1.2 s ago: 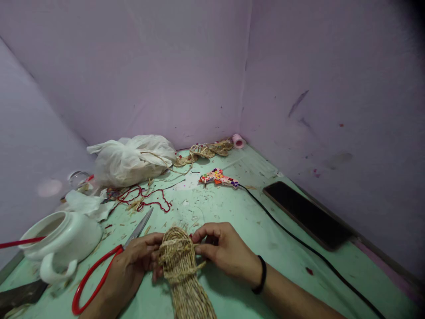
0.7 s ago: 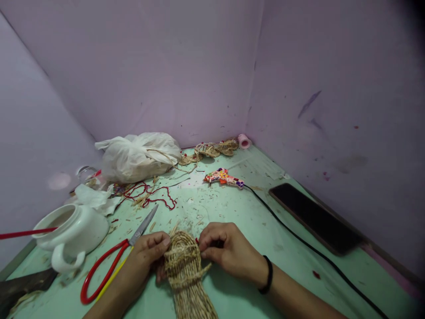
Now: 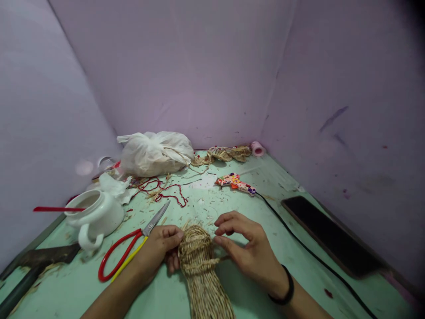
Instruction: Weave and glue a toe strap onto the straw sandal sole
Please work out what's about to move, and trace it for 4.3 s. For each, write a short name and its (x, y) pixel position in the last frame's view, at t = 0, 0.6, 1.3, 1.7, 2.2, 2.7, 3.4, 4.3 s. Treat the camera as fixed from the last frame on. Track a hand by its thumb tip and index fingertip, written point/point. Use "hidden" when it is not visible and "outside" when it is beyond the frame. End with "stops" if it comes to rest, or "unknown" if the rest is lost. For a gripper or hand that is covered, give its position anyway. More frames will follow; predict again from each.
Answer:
woven straw sandal: (202, 276) (192, 279) (193, 281) (198, 280) (200, 282) (205, 281) (202, 281) (200, 281)
left hand: (190, 232)/(184, 246) (188, 237)/(185, 246) (173, 239)/(178, 235) (179, 253)/(188, 228) (182, 261)/(196, 249) (186, 255)/(200, 253) (182, 251)/(196, 251) (199, 244)/(211, 241)
right hand: (216, 236)/(214, 237) (198, 252)/(187, 249) (203, 243)/(192, 242) (205, 243)/(195, 241) (206, 245)/(199, 242) (209, 244)/(203, 240) (211, 244)/(205, 241) (211, 245)/(202, 244)

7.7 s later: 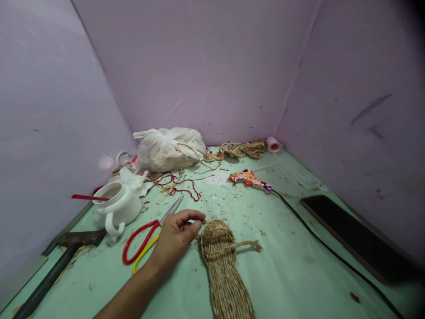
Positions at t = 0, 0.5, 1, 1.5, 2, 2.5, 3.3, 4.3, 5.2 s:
woven straw sandal: (224, 269) (224, 269) (224, 269) (222, 274) (214, 227) (220, 210) (218, 209) (217, 214) (221, 214)
left hand: (205, 224)/(205, 220) (204, 223)/(204, 219) (198, 221)/(199, 219) (211, 224)/(213, 220) (191, 207)/(187, 208) (195, 212)/(191, 210) unknown

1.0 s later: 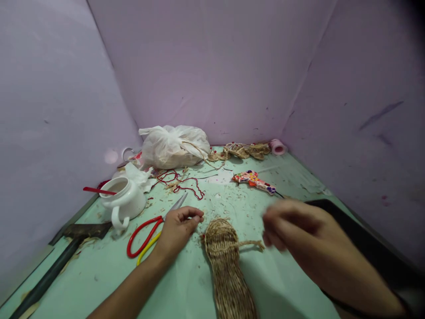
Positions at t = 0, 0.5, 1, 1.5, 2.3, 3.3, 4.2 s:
woven straw sandal: (226, 268) (226, 271) (220, 225) (227, 208) (224, 208) (223, 212) (227, 213)
left hand: (203, 218)/(204, 217) (216, 222)/(217, 218) (196, 205)/(192, 205) (201, 209)/(196, 208) unknown

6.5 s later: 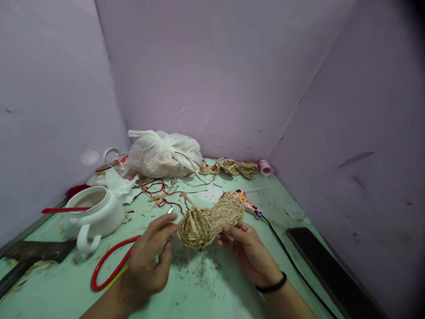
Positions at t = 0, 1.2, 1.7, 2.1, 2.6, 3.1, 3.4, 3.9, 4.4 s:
woven straw sandal: (211, 222) (191, 213) (187, 208) (186, 213) (195, 220) stops
floral-patterned hot glue gun: (246, 203) (240, 199) (248, 221) (234, 246) (225, 257) (221, 260) stops
left hand: (168, 241)/(178, 226) (179, 227)/(174, 232) (174, 225)/(169, 231) (178, 227)/(172, 233) (182, 234)/(177, 240) stops
right hand: (222, 226)/(223, 223) (239, 216)/(249, 218) (245, 244)/(248, 252) (235, 269)/(236, 283) (225, 281)/(219, 254) (222, 283)/(212, 255) (223, 282)/(212, 258) (221, 279)/(212, 259) (222, 279)/(212, 258)

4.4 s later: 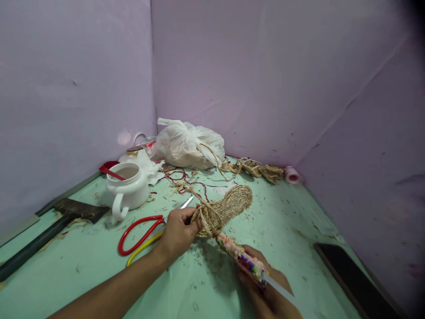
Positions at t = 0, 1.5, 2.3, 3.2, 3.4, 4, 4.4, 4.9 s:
woven straw sandal: (222, 209) (221, 209) (221, 209) (224, 209) (220, 207) (224, 228) (233, 231) (225, 244)
floral-patterned hot glue gun: (242, 257) (247, 254) (252, 252) (254, 251) (256, 252) (284, 221) (272, 210) (254, 218)
left hand: (209, 222)/(203, 227) (210, 219)/(201, 226) (210, 221)/(199, 225) (210, 222)/(199, 227) (208, 219)/(201, 222) (203, 223)/(206, 238) (211, 226)/(209, 222) (215, 236)/(212, 227)
right hand: (243, 273)/(233, 251) (245, 271)/(237, 247) (249, 268)/(242, 242) (249, 266)/(242, 241) (249, 267)/(241, 246) (255, 224)/(257, 219) (255, 227)/(272, 237) (244, 238)/(256, 237)

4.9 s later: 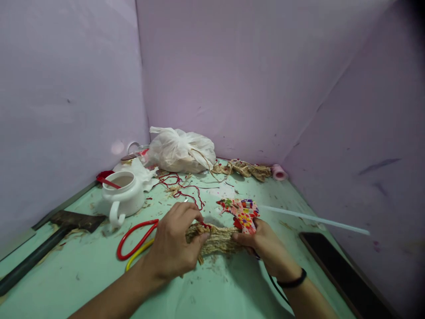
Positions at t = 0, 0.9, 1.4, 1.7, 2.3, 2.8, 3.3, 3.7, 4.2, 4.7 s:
woven straw sandal: (216, 239) (213, 234) (209, 233) (209, 235) (210, 236) stops
floral-patterned hot glue gun: (241, 214) (252, 208) (235, 234) (233, 234) (234, 234) (236, 235) (233, 237) (232, 239) (230, 242) (232, 243)
left hand: (206, 233)/(203, 224) (194, 230)/(191, 234) (195, 230)/(191, 233) (196, 231)/(193, 235) (196, 232)/(191, 237) (197, 232)/(190, 237) (197, 233)/(192, 239) (197, 235)/(198, 239) (196, 236)/(199, 239) (196, 235)/(195, 241)
right hand: (233, 232)/(244, 230) (249, 222)/(261, 241) (233, 244)/(223, 234) (231, 247)/(230, 258) (231, 249)/(228, 252) (233, 249)/(231, 256) (231, 253)/(224, 240) unknown

